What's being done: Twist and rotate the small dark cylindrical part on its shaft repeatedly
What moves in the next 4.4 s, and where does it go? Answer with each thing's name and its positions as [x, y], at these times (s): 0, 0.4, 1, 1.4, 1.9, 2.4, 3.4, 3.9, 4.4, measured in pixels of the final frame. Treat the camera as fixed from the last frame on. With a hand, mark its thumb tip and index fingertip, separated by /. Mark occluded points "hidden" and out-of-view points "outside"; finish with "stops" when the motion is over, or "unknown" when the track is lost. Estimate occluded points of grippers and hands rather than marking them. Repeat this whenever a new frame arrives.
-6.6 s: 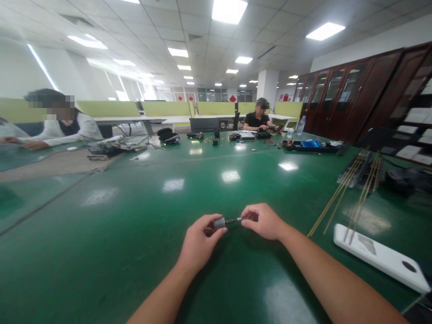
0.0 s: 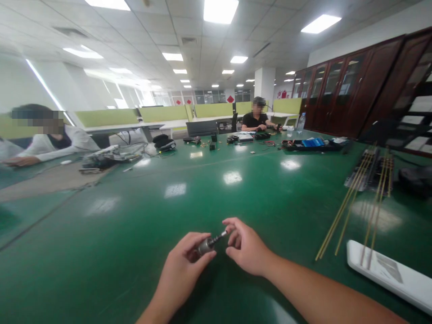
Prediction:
left hand: [213, 249]/[212, 239] [210, 255]/[209, 244] [212, 260]/[211, 250] [212, 255]/[209, 245] [212, 255]/[210, 245] [211, 253]/[209, 243] [209, 254]/[205, 244] [209, 252]/[204, 241] [208, 252]/[203, 241]
right hand: [229, 252]/[223, 226] [228, 252]/[217, 242] [225, 255]/[217, 242] [219, 251]/[215, 249] [220, 252]/[218, 250] [220, 251]/[217, 249] [220, 247]/[219, 247] [221, 244]/[220, 245] [222, 243]/[220, 243]

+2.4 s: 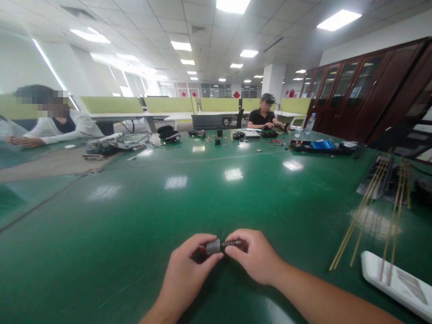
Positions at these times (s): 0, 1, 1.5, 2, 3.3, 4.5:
small gray cylinder with dark shaft: [217, 246] [215, 245] [214, 244] [214, 243] [211, 241] [210, 240]
left hand: [218, 252]/[216, 242] [216, 253]/[212, 243] [216, 252]/[210, 240] [215, 251]/[210, 239] [212, 249]/[206, 237] [211, 248]/[205, 236]
right hand: [227, 251]/[224, 249] [228, 247]/[226, 247] [229, 244]/[227, 244] [230, 243]/[228, 243] [231, 238]/[229, 239] [232, 236]/[231, 237]

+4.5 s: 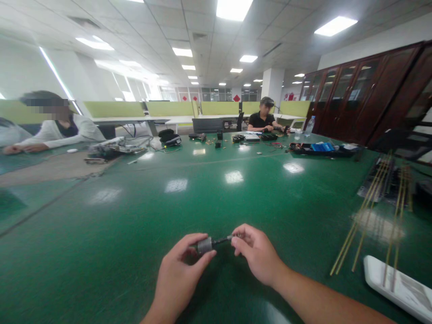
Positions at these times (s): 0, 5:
small gray cylinder with dark shaft: [210, 244] [172, 261]
left hand: [211, 252]/[205, 239] [178, 276]/[176, 244]
right hand: [233, 240]/[232, 240] [232, 262]/[229, 254]

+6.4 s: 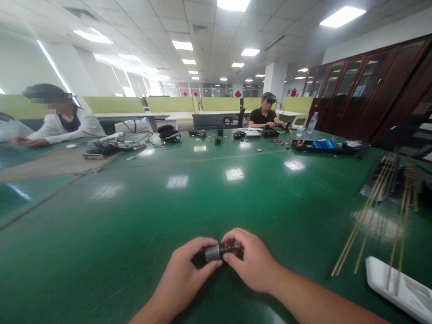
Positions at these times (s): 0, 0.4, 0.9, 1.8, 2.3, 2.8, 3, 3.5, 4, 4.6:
right hand: [228, 257]/[224, 249] [226, 258]/[222, 252] [226, 256]/[224, 250] [226, 255]/[224, 250] [226, 254]/[225, 251] [226, 253]/[225, 250] [227, 251]/[225, 250] [226, 250]/[225, 249] [227, 248]/[225, 249] [228, 243]/[229, 251]

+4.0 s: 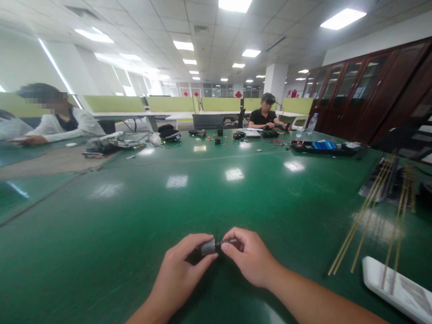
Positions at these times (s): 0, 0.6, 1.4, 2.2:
small gray cylinder with dark shaft: [213, 247] [212, 244] [211, 241] [209, 239]
left hand: [213, 254]/[212, 242] [212, 253]/[210, 241] [211, 248]/[209, 234] [209, 246]/[206, 232]
right hand: [225, 246]/[223, 248] [225, 242]/[226, 249] [229, 241]/[226, 239] [229, 238]/[227, 238]

